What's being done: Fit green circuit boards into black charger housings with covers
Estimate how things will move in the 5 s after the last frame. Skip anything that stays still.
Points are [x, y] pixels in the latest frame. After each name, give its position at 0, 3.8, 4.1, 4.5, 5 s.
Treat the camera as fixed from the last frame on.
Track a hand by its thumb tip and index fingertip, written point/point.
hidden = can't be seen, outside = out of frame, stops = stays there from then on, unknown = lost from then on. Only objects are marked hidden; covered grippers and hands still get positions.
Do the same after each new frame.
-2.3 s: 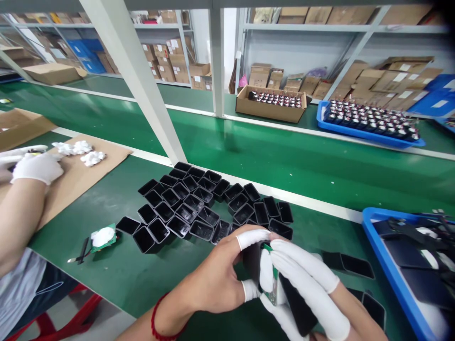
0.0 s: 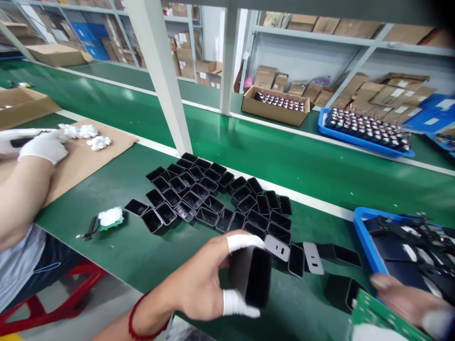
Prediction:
black charger housing: [250, 275] [251, 260] [249, 256] [251, 266] [252, 269]
left hand: [262, 306]/[270, 245] [265, 296]/[278, 237] [274, 299]/[274, 235] [273, 297]/[286, 244] [278, 321]/[269, 247]

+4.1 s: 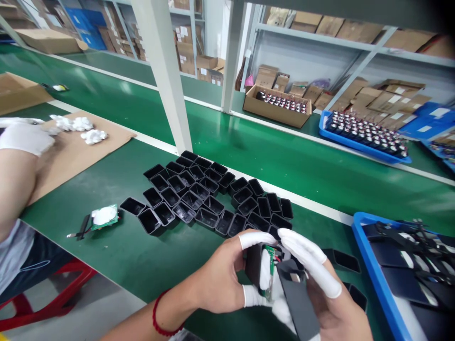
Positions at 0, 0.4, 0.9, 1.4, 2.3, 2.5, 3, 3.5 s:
black charger housing: [254, 265] [256, 276] [256, 278] [231, 298] [198, 305] [208, 303] [216, 283] [211, 284]
green circuit board with wired black cover: [274, 278] [277, 282] [271, 280] [245, 285] [233, 291] [226, 291] [223, 282] [221, 283]
left hand: [279, 312]/[282, 244] [278, 309]/[295, 254] [284, 337]/[273, 255] [238, 321]/[237, 267] [197, 311]/[198, 281] [215, 323]/[213, 270] [219, 283]/[225, 263] [219, 284]/[226, 264]
right hand: [278, 289]/[288, 246] [272, 290]/[277, 252] [316, 284]/[301, 264] unknown

